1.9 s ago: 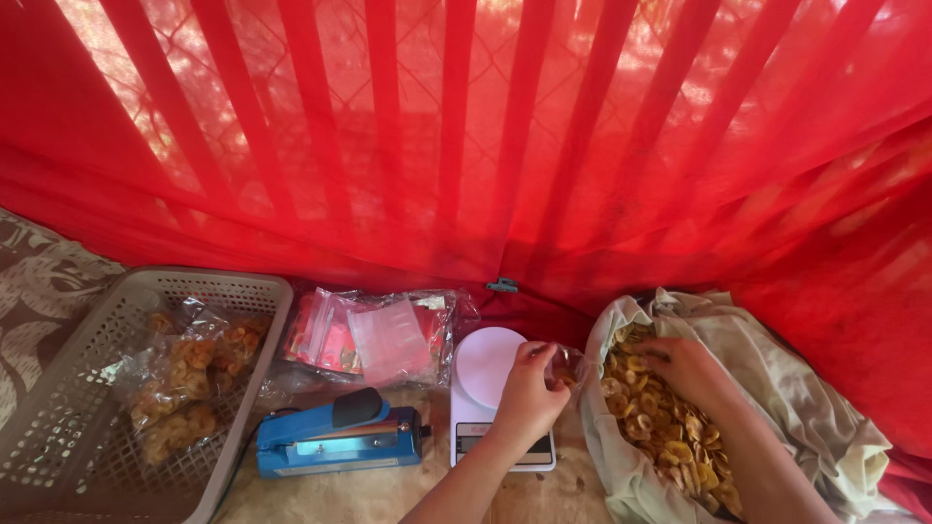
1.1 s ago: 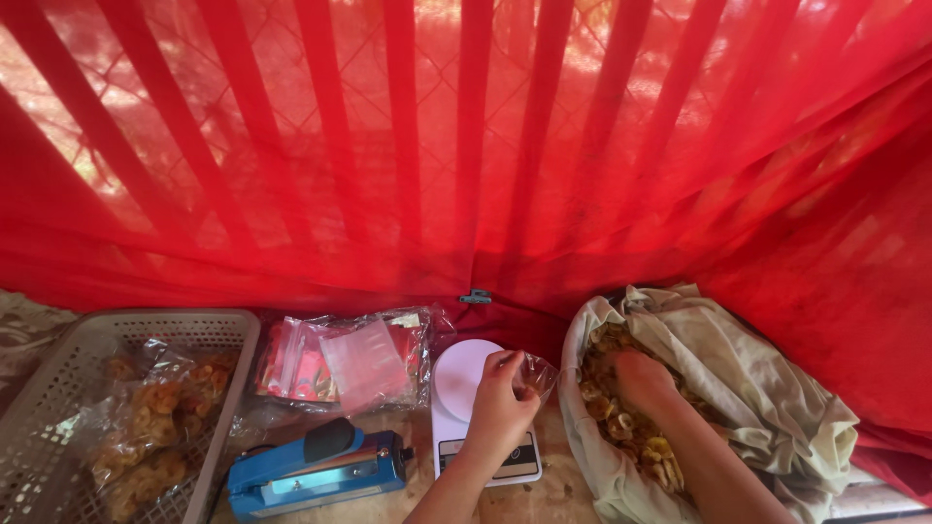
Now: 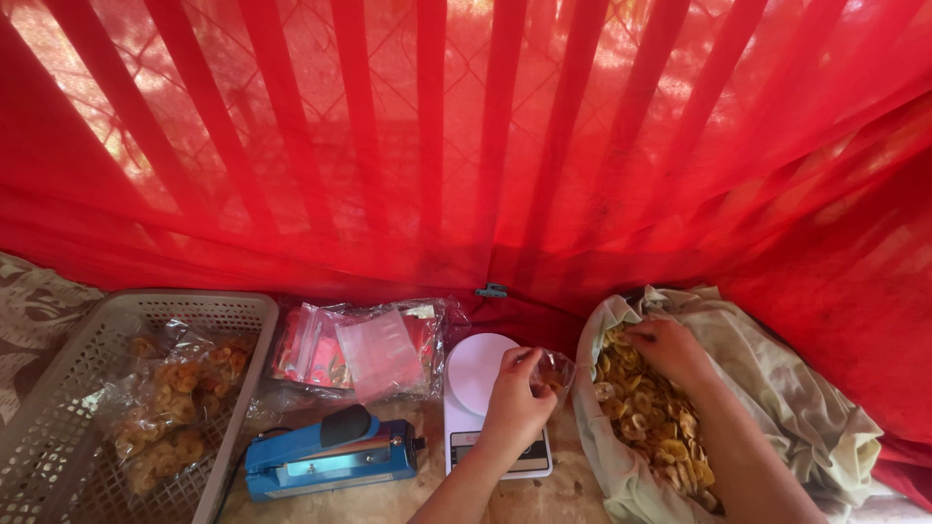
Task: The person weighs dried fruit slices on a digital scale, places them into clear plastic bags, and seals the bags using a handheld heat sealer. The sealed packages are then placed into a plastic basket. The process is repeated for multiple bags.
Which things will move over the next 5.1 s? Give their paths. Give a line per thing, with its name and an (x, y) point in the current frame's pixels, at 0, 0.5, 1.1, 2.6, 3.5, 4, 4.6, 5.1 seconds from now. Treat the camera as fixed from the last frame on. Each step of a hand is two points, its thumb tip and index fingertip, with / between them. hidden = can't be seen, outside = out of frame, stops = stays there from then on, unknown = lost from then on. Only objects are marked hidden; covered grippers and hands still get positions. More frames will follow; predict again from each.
clear plastic bag of dried fruit slices: (550, 376) (551, 377) (548, 375) (530, 360) (553, 374) (561, 384) (560, 385) (552, 377)
dried fruit slice: hidden (644, 328) (571, 348) hidden hidden hidden hidden hidden
left hand: (544, 388)/(541, 351) (547, 391)/(542, 352) (548, 389)/(539, 349) (528, 372)/(521, 335) (547, 385)/(544, 348) (563, 401)/(558, 362) (556, 396)/(552, 355) (546, 390)/(543, 353)
right hand: (630, 338)/(627, 332) (660, 329)/(644, 324) (576, 352)/(569, 330) (650, 376)/(644, 360) (632, 403)/(639, 390) (611, 369)/(609, 362) (632, 370)/(629, 358) (625, 381)/(627, 366)

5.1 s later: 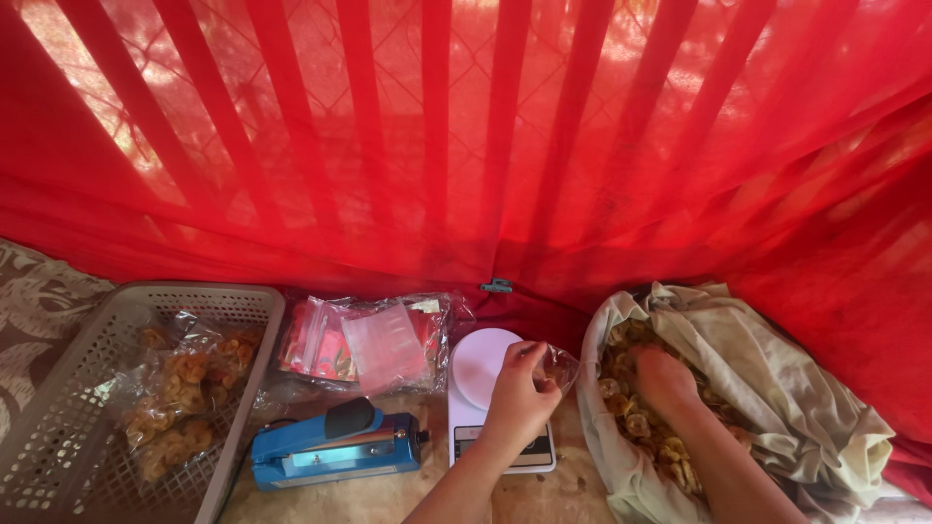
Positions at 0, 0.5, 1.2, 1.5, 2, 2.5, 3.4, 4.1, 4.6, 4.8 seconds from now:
clear plastic bag of dried fruit slices: (555, 371) (544, 370) (488, 355) stops
dried fruit slice: hidden hidden hidden hidden hidden hidden (562, 428) (489, 376) hidden hidden
left hand: (549, 384)/(546, 347) (543, 375)/(537, 338) (478, 390)/(476, 374) (460, 380)/(464, 366) (465, 396)/(476, 389) (487, 420)/(502, 397) (463, 390)/(472, 370) (457, 402)/(470, 386) (494, 402)/(495, 387) (481, 380)/(477, 367)
right hand: (630, 376)/(631, 361) (556, 352)/(560, 348) (513, 378)/(500, 371) (577, 365)/(570, 348) (668, 368)/(661, 357) (648, 373)/(634, 360) (573, 430)/(561, 416) (634, 358)/(630, 344) (530, 402)/(509, 370) (535, 388)/(523, 365)

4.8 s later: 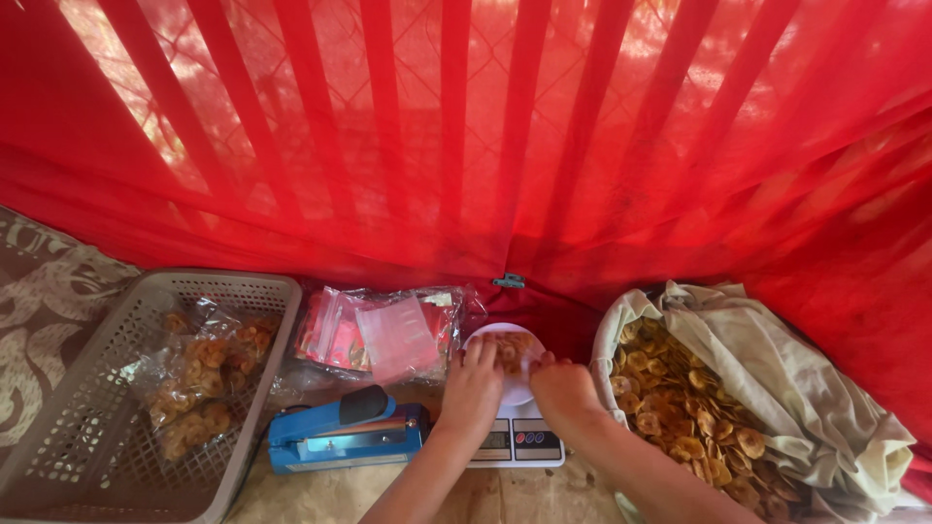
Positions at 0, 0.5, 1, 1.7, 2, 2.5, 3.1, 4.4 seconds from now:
clear plastic bag of dried fruit slices: (510, 355) (516, 380) (551, 342) (538, 351) (527, 369) (512, 372) (510, 395) (349, 406)
left hand: (496, 380)/(492, 366) (507, 383)/(497, 377) (526, 332)/(521, 298) (500, 354)/(506, 352) (499, 354)/(503, 339) (473, 349)/(484, 349) (484, 367)/(493, 367) (352, 467)/(339, 446)
right hand: (550, 389)/(538, 366) (565, 386)/(569, 381) (594, 342)/(600, 300) (578, 339)/(559, 336) (561, 347)/(539, 345) (562, 366)/(547, 348) (538, 358)/(525, 356) (373, 457)/(349, 452)

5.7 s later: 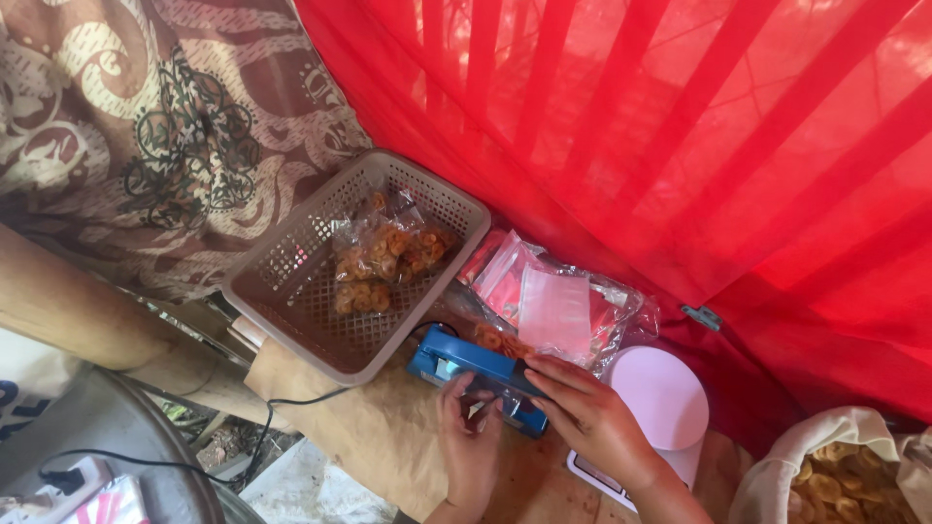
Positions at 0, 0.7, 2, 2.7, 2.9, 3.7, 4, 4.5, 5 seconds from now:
clear plastic bag of dried fruit slices: (498, 349) (500, 351) (503, 350) (501, 351) (504, 357) (503, 357) (505, 356) (507, 357) (596, 388)
blue heat sealer: (479, 378) (480, 378) (485, 381) (481, 380) (480, 382) (480, 383) (482, 380) (483, 382) (498, 380)
left hand: (499, 406)/(474, 375) (479, 405)/(455, 392) (481, 393)/(492, 401) (487, 387)/(497, 395) (487, 387)/(499, 398) (493, 394)/(499, 402) (495, 395)/(502, 402) (500, 392)/(505, 401) (603, 397)/(605, 403)
right hand: (535, 405)/(526, 372) (540, 406)/(533, 380) (546, 415)/(536, 381) (540, 411)/(526, 375) (538, 416)/(529, 384) (539, 416)/(536, 391) (542, 416)/(538, 392) (544, 413)/(537, 389) (628, 439)/(634, 365)

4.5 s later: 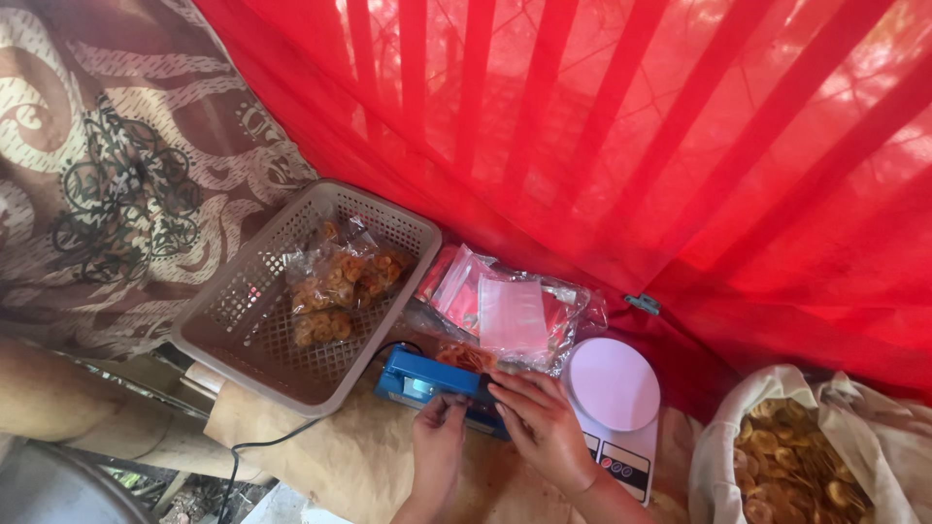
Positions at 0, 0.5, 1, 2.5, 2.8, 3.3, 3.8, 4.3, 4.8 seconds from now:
clear plastic bag of dried fruit slices: (463, 362) (546, 380) (651, 442) (372, 260) stops
small clear plastic bag: hidden hidden hidden hidden (540, 347) (696, 395) (661, 409) (657, 417) (656, 420)
left hand: (461, 398)/(467, 405) (554, 387)/(557, 393) (627, 408)/(607, 368) (428, 284)/(403, 245) (535, 376)/(536, 350) (641, 396)/(647, 383) (638, 415)/(630, 428) (644, 434)/(650, 422) (650, 421)/(666, 403)
right hand: (499, 410)/(491, 387) (579, 422)/(577, 354) (638, 443)/(624, 421) (536, 385)/(529, 353) (555, 384)/(551, 367) (770, 398)/(749, 391) (635, 443)/(661, 419) (679, 452)/(670, 408) (822, 448)/(816, 432)

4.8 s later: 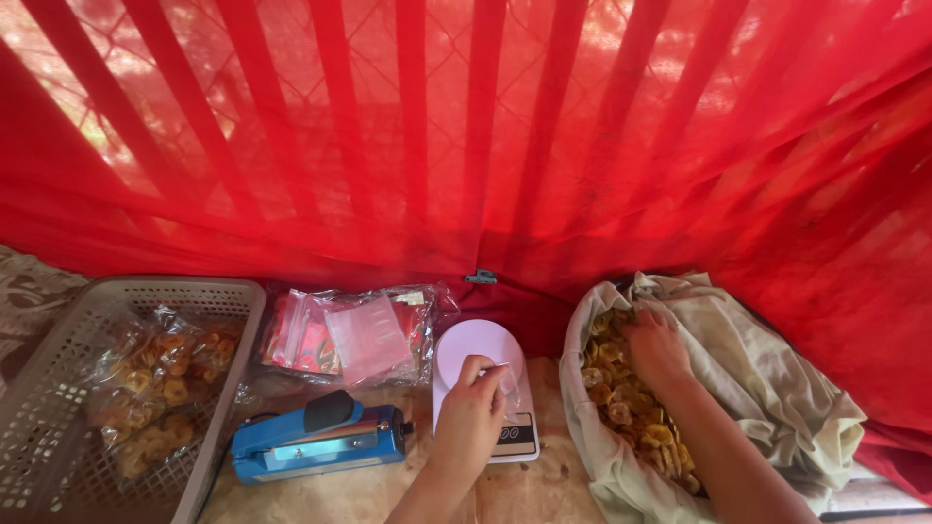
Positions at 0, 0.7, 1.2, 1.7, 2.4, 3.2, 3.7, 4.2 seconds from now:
small clear plastic bag: (502, 390) (534, 396) (524, 391) (500, 358) (510, 363) (495, 367) (521, 371) (513, 374)
left hand: (499, 393)/(504, 371) (524, 396)/(532, 373) (510, 398)/(523, 368) (492, 357)/(497, 324) (496, 360)/(508, 330) (484, 367)/(494, 336) (508, 375)/(519, 343) (500, 372)/(509, 342)
right hand: (630, 344)/(623, 333) (556, 385)/(546, 383) (536, 390)/(528, 370) (627, 345)/(616, 337) (523, 353)/(513, 337) (631, 327)/(629, 317) (538, 366)/(530, 348) (623, 339)/(624, 323)

